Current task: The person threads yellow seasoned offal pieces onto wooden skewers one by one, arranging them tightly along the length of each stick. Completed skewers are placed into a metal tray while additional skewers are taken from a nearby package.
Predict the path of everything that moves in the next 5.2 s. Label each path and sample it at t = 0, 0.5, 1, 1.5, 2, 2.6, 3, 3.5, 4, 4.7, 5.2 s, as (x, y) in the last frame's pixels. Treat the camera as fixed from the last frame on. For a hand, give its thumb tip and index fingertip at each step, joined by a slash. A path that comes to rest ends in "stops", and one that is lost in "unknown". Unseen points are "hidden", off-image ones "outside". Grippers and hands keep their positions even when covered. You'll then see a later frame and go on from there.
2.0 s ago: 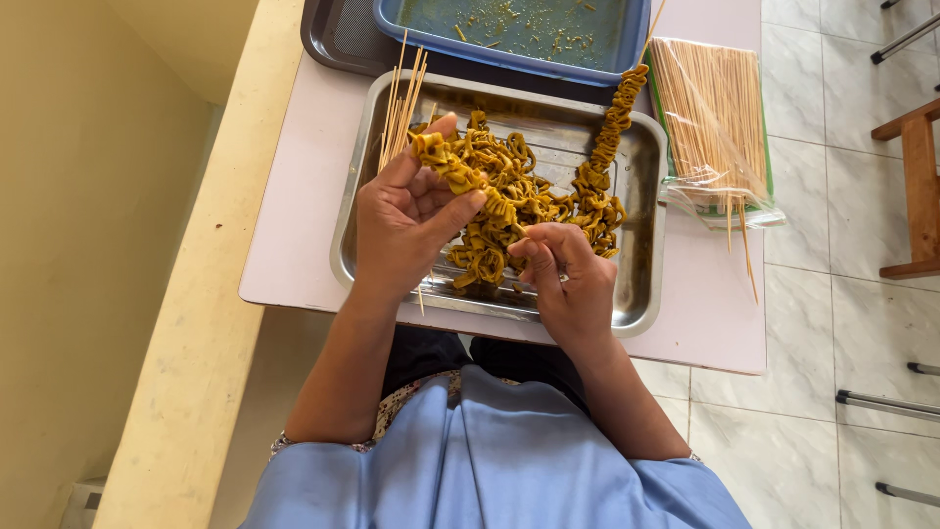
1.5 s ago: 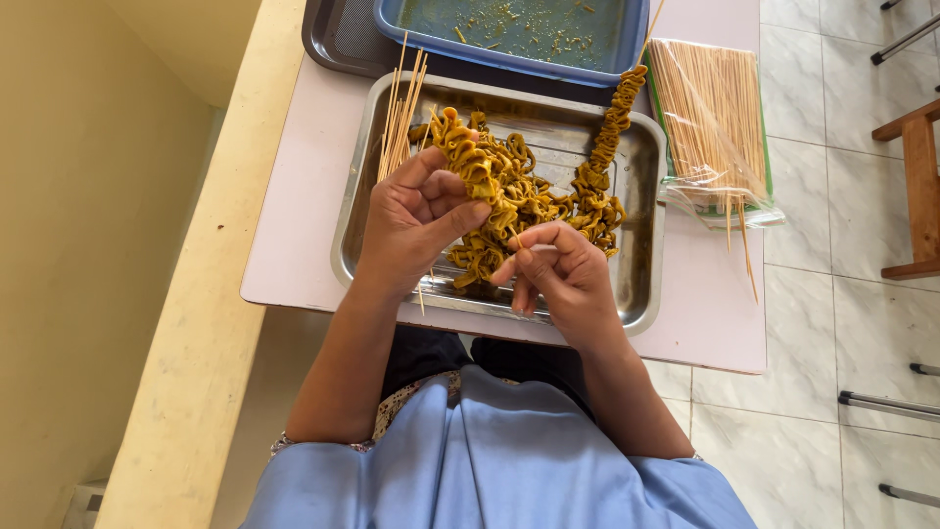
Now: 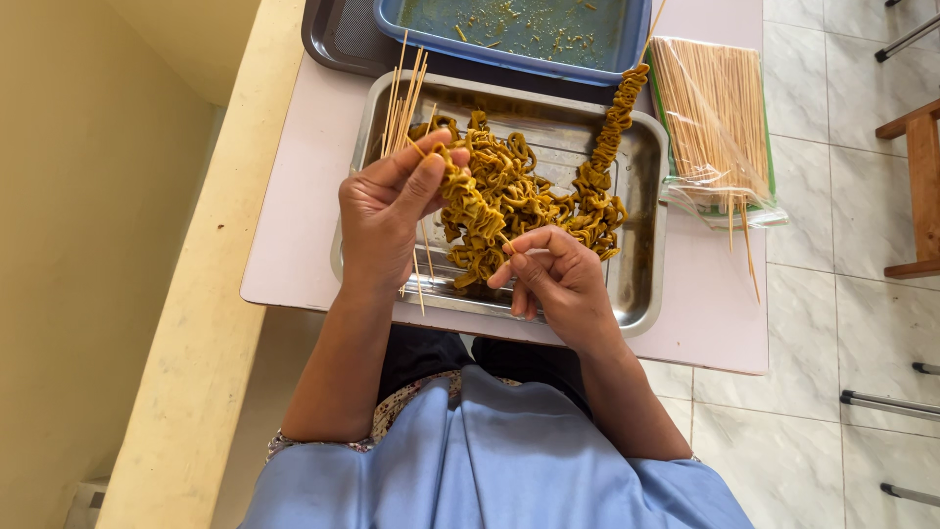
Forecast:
wooden skewer threaded with yellow offal: (466, 198) (467, 183) (461, 186) (455, 194) (465, 182) (506, 177) (640, 152) (629, 154) (569, 144) (613, 128) (617, 129)
strip of yellow seasoned offal: hidden hidden hidden hidden hidden hidden (497, 262) (522, 233) (542, 181) (546, 203) (550, 208)
left hand: (435, 160)/(440, 130) (468, 201)/(435, 121) (467, 202)/(429, 118) (464, 195)/(432, 121) (473, 212)/(430, 119) (521, 222)/(469, 112) (500, 257)/(509, 242) (522, 225)/(525, 212) (539, 182)/(543, 165) (547, 233)/(568, 177) (538, 209)/(541, 185)
right hand: (519, 255)/(512, 249) (519, 251)/(512, 244) (522, 252)/(516, 244) (520, 251)/(516, 242) (524, 251)/(519, 241) (545, 241)/(542, 227) (660, 219)/(661, 208) (652, 216)/(656, 210) (548, 231)/(565, 200) (567, 215)/(587, 181) (563, 221)/(581, 199)

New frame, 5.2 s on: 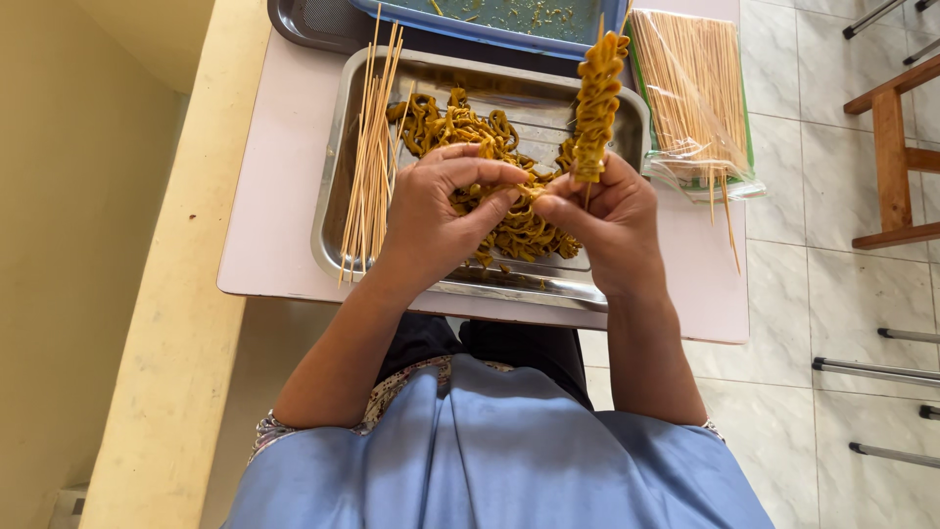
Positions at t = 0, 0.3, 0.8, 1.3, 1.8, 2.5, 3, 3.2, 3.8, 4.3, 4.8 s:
wooden skewer threaded with yellow offal: (595, 109) (545, 139) (581, 99) (510, 169) (524, 174) (539, 182) (604, 202) (600, 198) (547, 190) (545, 192) (542, 184)
strip of yellow seasoned offal: (529, 191) (528, 199) (529, 192) (515, 217) (528, 217) (539, 215) (478, 182) (503, 186) (480, 160) (486, 173) (486, 162)
left hand: (516, 193)/(519, 168) (520, 207)/(523, 172) (511, 205)/(512, 189) (510, 218)/(521, 217) (493, 228)/(510, 216) (524, 221)/(516, 211) (473, 185)/(475, 186) (498, 189)/(497, 181) (473, 173)/(477, 156) (475, 177)/(481, 162) (483, 168)/(478, 156)
right hand: (542, 204)/(560, 182) (536, 218)/(541, 186) (554, 190)/(573, 169) (517, 226)/(537, 199) (567, 212)/(564, 195) (578, 212)/(583, 202) (641, 231)/(641, 218) (624, 236)/(620, 222) (617, 210)/(615, 192) (614, 210)/(613, 194) (599, 208)/(600, 193)

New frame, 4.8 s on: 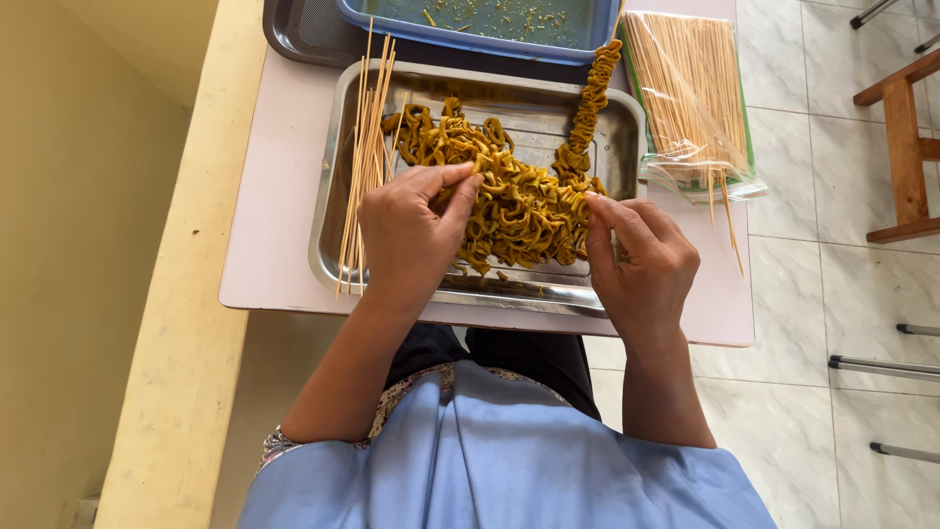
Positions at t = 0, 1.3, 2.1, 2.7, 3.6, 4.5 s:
wooden skewer threaded with yellow offal: (535, 188) (538, 185) (556, 207) (553, 222) (553, 223) (578, 212)
strip of yellow seasoned offal: (479, 169) (481, 164) (489, 210) (497, 222) (528, 205) (528, 213)
left hand: (476, 175)/(471, 163) (476, 179)/(472, 163) (475, 216)/(483, 170) (484, 222)/(490, 204) (515, 220)/(524, 192) (518, 221)/(526, 202)
right hand: (593, 210)/(593, 195) (596, 208)/(594, 191) (630, 211)/(620, 188) (623, 221)/(611, 203) (590, 220)/(560, 186) (540, 211)/(566, 198)

